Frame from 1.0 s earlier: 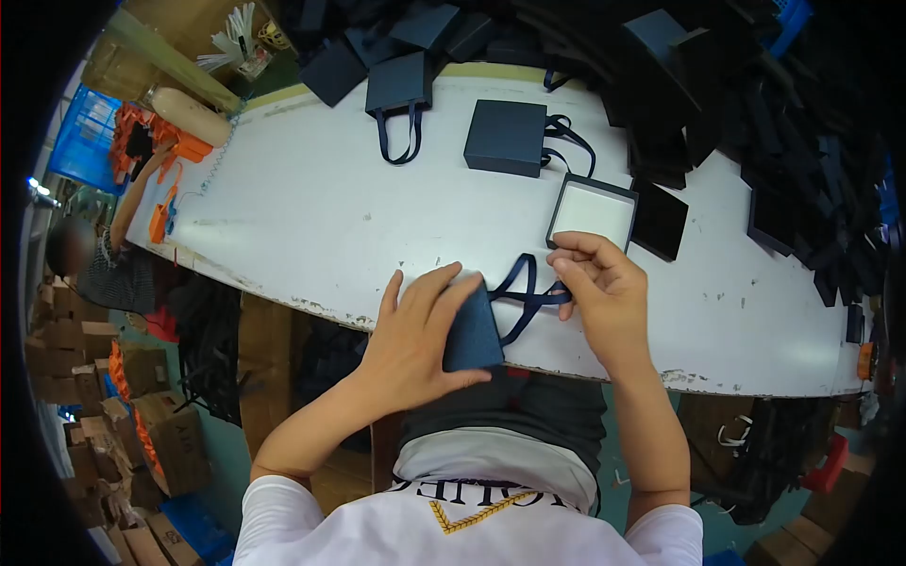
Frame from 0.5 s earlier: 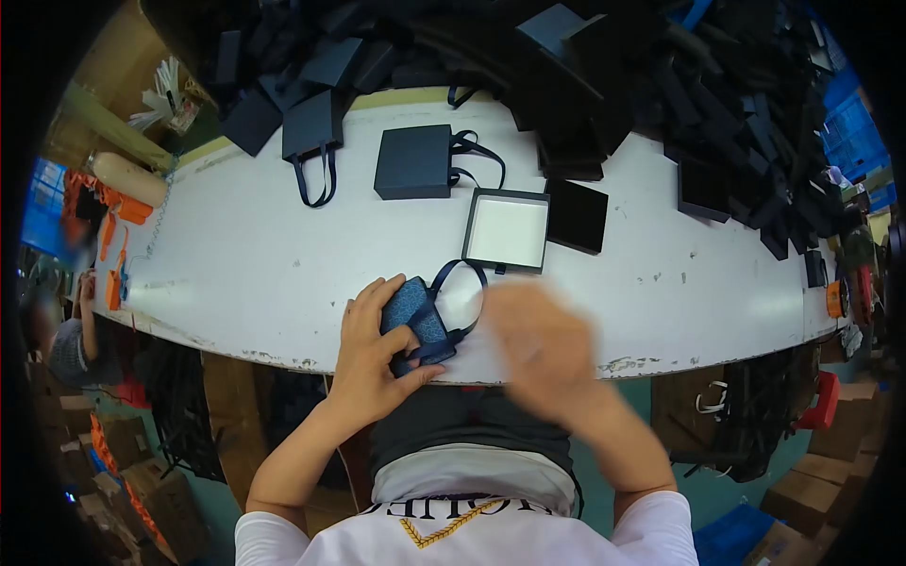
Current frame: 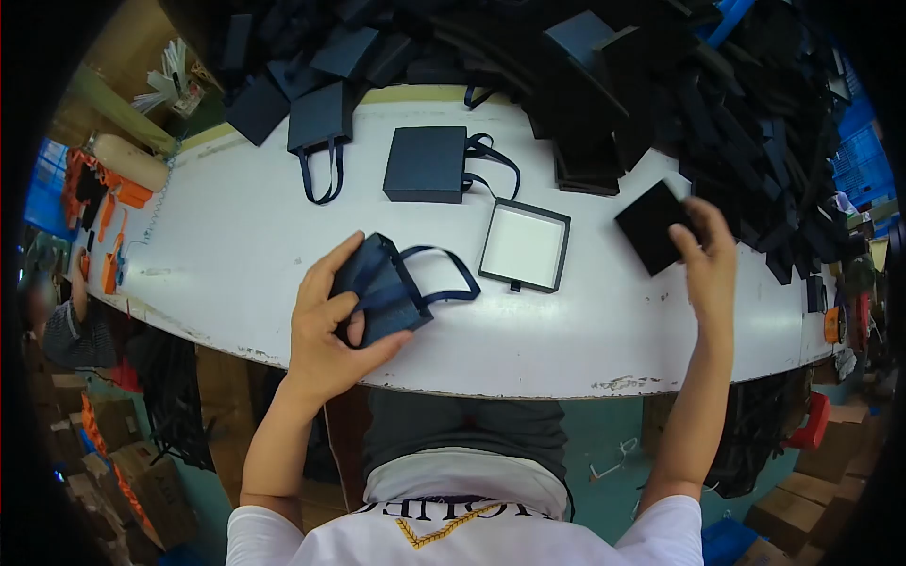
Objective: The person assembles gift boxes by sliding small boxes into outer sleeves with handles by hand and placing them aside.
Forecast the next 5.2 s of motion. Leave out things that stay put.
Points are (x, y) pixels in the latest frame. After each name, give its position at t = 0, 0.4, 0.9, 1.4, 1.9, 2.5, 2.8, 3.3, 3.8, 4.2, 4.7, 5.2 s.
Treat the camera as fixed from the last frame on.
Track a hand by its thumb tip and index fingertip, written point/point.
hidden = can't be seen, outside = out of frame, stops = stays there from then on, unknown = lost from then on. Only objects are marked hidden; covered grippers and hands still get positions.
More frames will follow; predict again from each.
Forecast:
navy box sleeve with ribbon handles: (379, 291) (470, 298) (473, 299) (436, 293) (415, 301) (387, 317) (386, 314) (384, 317) (404, 342) (257, 432) hidden hidden
small drawer box with white interior: (525, 246) (525, 246) (541, 242) (553, 236) (579, 241) (459, 272) (460, 268) (449, 313) hidden hidden hidden hidden
black square foam insert: (655, 226) (539, 233) (542, 239) (554, 230) (585, 237) (463, 268) (464, 266) (451, 314) hidden hidden hidden hidden
navy box sleeve with ribbon handles: (426, 164) (426, 164) (426, 164) (426, 164) (426, 164) (426, 164) (426, 164) (426, 164) (426, 164) (426, 164) (456, 249) (484, 294)
left hand: (401, 344)/(349, 344) (475, 348)/(440, 339) (484, 344)/(449, 337) (453, 338)/(416, 333) (424, 348)/(381, 348) (400, 362)/(349, 335) (397, 357)/(356, 332) (394, 365)/(352, 325) (416, 389)/(387, 347) (291, 453)/(207, 404) (480, 205)/(476, 175) (533, 251)/(505, 250)
right hand: (663, 231)/(675, 204) (558, 222)/(553, 206) (547, 234)/(547, 207) (540, 250)/(555, 231) (563, 273)/(618, 202) (479, 308)/(481, 208) (479, 308)/(476, 212) (476, 354)/(437, 262) (376, 390)/(398, 266) (446, 229)/(452, 188) (501, 274)/(493, 257) (546, 324)/(530, 310)

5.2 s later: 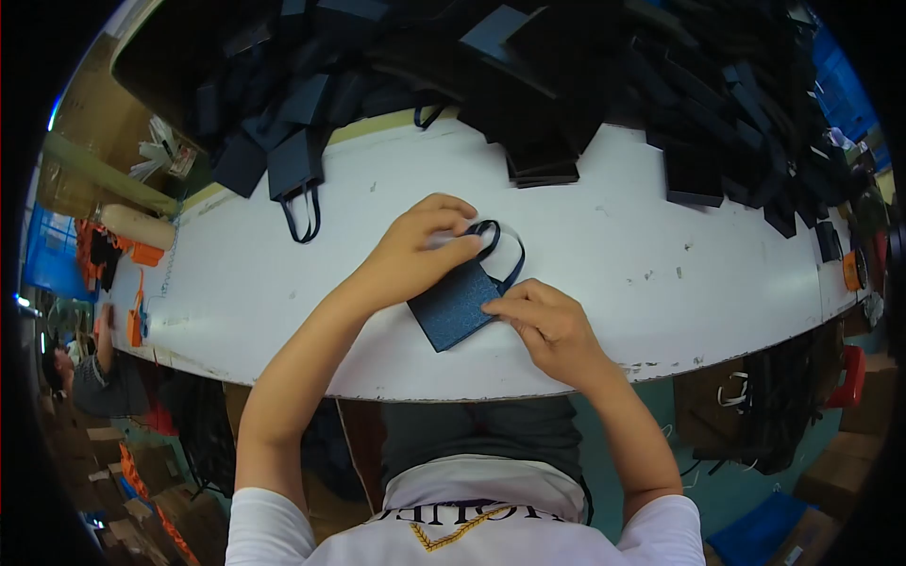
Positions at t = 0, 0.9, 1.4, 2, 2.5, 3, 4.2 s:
navy box sleeve with ribbon handles: (453, 301) (450, 295) (445, 299) (424, 303) (412, 300) (441, 327) hidden
small drawer box with black insert: hidden (643, 250) (618, 265) (484, 228) (471, 276) hidden hidden
left hand: (477, 253)/(455, 257) (435, 346)/(412, 320) (426, 351)/(404, 323) (415, 351)/(384, 328) (407, 346)/(374, 319) (440, 364)/(414, 326) (321, 246)/(274, 220)
right hand: (512, 322)/(490, 310) (641, 288)/(640, 279) (648, 247)/(592, 231) (502, 279)/(518, 186) (500, 309)/(470, 232) (435, 367)/(459, 242) (317, 213)/(306, 210)

